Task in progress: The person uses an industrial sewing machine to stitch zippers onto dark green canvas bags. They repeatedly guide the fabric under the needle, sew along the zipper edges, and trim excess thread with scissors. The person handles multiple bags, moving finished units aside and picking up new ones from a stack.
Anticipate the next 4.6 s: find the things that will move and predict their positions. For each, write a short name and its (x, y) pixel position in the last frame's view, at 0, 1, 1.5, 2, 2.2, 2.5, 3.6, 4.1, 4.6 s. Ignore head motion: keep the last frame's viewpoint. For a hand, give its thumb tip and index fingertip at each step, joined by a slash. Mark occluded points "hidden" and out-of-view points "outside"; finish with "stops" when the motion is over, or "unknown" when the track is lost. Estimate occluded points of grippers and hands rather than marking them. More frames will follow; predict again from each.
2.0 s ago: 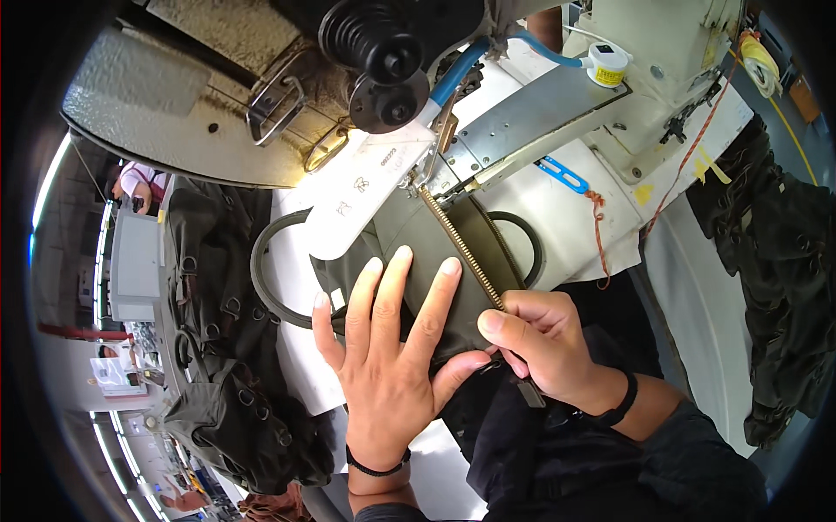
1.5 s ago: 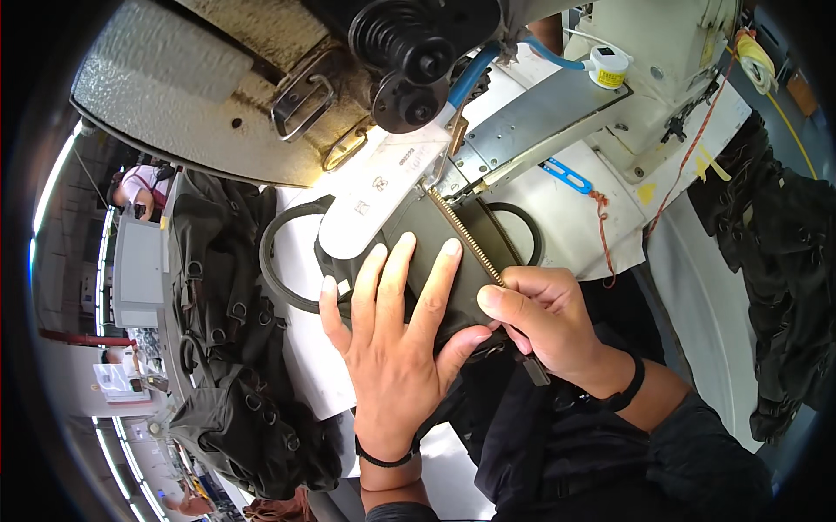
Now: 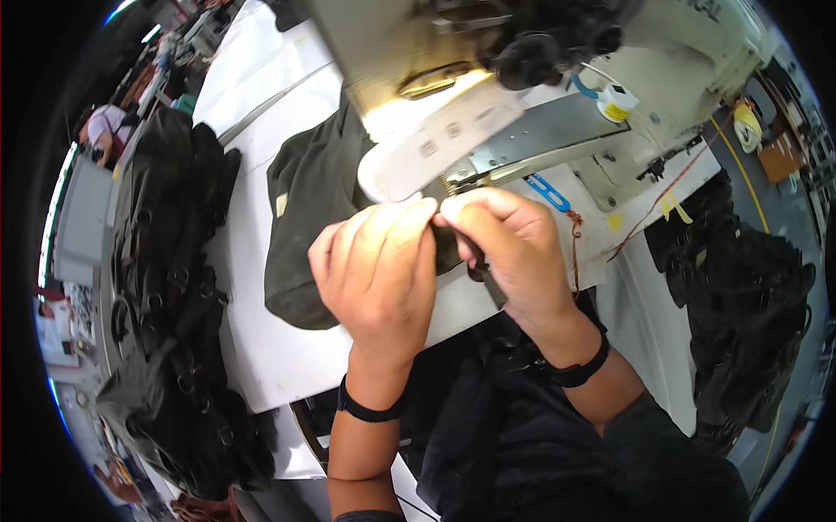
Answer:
dark green canvas bag with zipper: (327, 215) (313, 220) (330, 251) (373, 223) (385, 240) (456, 310) (437, 311) (437, 323) (453, 304)
left hand: (422, 228)/(426, 207) (409, 195)/(407, 181) (410, 188)/(412, 177) (359, 247)/(352, 198) (334, 308)/(343, 273) (395, 228)/(380, 206) (415, 190)/(363, 185) (372, 208)/(342, 201) (395, 208)/(364, 200)
right hand: (454, 209)/(437, 218) (445, 192)/(437, 212) (451, 182)/(453, 221) (440, 239)/(452, 195) (465, 222)/(463, 208) (494, 179)/(478, 172) (500, 211)/(489, 203) (463, 237)/(447, 223) (476, 213)/(478, 213)

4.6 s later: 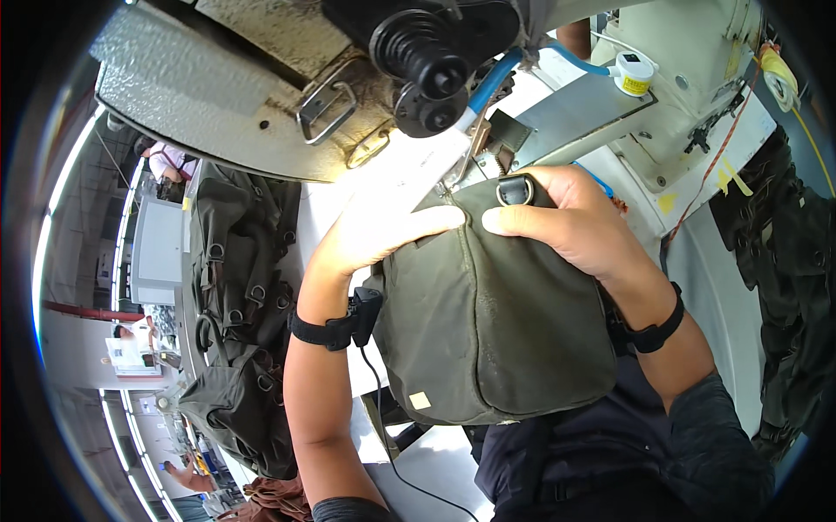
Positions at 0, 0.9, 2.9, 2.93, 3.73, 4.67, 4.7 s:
dark green canvas bag with zipper: (490, 307) (499, 304) (415, 271) (417, 274) (355, 277) stops
left hand: (434, 218)/(402, 217) (441, 209)/(412, 209) (454, 319)/(422, 227) (463, 319)/(428, 225) (477, 277)/(462, 228) (451, 262)/(438, 226) (455, 263)/(442, 228)
right hand: (495, 221)/(499, 220) (487, 179)/(502, 164) (460, 285)/(468, 267) (469, 283)/(479, 268) (480, 210)/(467, 237) (471, 238)/(450, 239) (471, 237)/(451, 234)

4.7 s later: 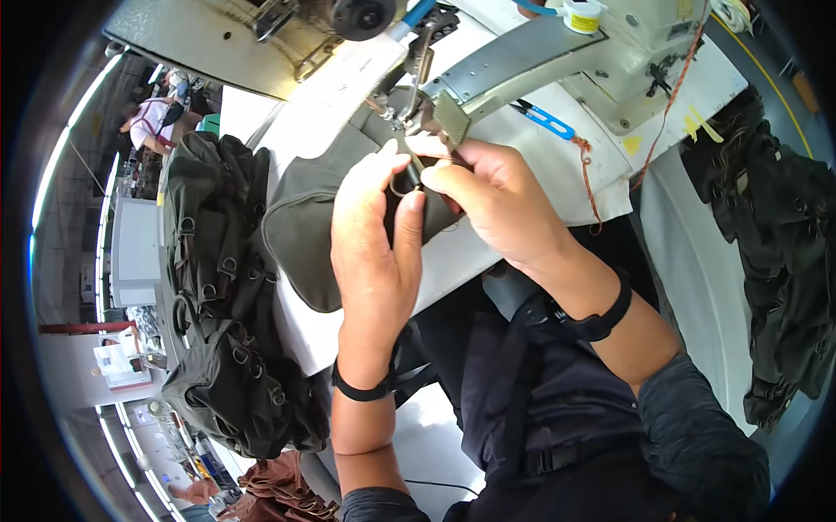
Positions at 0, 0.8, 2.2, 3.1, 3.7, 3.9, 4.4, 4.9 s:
dark green canvas bag with zipper: (320, 215) (330, 201) (332, 207) (326, 171) (331, 181) (328, 184) (314, 172) (306, 173)
left hand: (415, 199)/(399, 162) (413, 179)/(398, 153) (410, 166)/(397, 155) (384, 140)/(376, 138) (424, 202)/(407, 155) (417, 206)/(406, 158) (409, 197)/(400, 143) (405, 196)/(397, 142)
right hand: (428, 168)/(408, 169) (437, 169)/(436, 180) (439, 173)/(434, 179) (432, 136)/(422, 148) (436, 165)/(418, 160) (436, 163)/(419, 164) (431, 125)/(450, 161) (427, 112)/(461, 150)

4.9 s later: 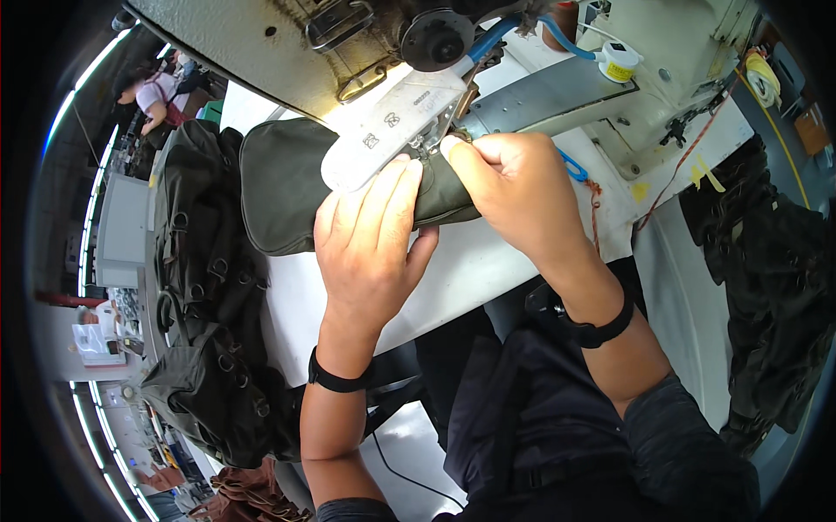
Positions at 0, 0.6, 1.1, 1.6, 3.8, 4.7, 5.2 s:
dark green canvas bag with zipper: (320, 189) (321, 185) (318, 182) (317, 177) (323, 168) (321, 172) (318, 163)
right hand: (453, 143)/(480, 185) (453, 115)/(437, 138) (450, 144)/(453, 132) (457, 136)/(460, 140) unknown

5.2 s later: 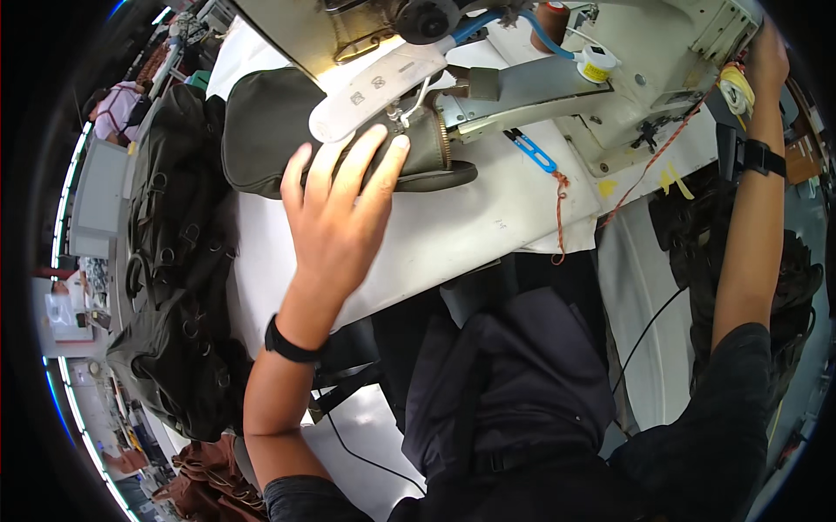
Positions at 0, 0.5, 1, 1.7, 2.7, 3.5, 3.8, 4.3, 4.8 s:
dark green canvas bag with zipper: (300, 130) (415, 130) (410, 129) (400, 131) (403, 121) (388, 137) (387, 140) (408, 117) (293, 204)
left hand: (373, 196)/(398, 148) (431, 164)/(376, 95) (371, 177)/(394, 143) (384, 170)/(398, 153) (388, 155)/(393, 141) (386, 195)/(380, 121) (383, 161)/(389, 112) (358, 127)/(361, 102) (332, 230)/(329, 218)

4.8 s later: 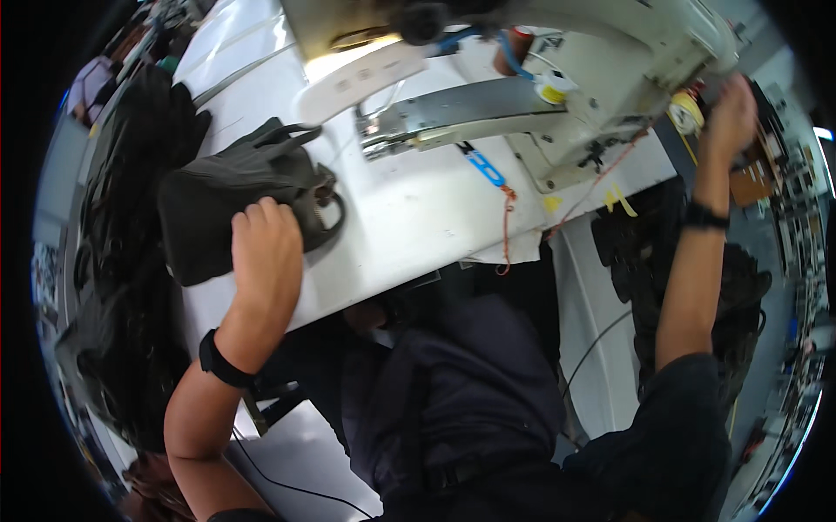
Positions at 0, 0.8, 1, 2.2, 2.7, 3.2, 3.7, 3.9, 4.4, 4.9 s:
dark green canvas bag with zipper: (242, 202) (248, 238) (252, 232) (197, 206) (200, 217) (201, 210) (238, 44) (212, 17) (190, 36) (190, 36)
blue thread snips: (483, 166) hidden hidden (461, 179) (463, 183) (456, 185) (467, 192) (491, 211) (467, 184) (453, 188)
left hand: (278, 233)/(276, 220) (297, 294)/(318, 247) (299, 293)/(318, 244) (218, 279)/(143, 252) (203, 319)/(167, 323) (177, 323)/(159, 280) (203, 43)/(197, 57) (189, 26)/(172, 14) unknown
right hand: (734, 80)/(723, 75) (388, 217)/(388, 218) (345, 212)/(356, 222) (439, 177)/(450, 172) (441, 180)/(450, 175) (436, 187)/(444, 180) (452, 197)/(455, 188) (468, 213)/(463, 201) (455, 184)/(459, 178) (440, 181)/(445, 174)

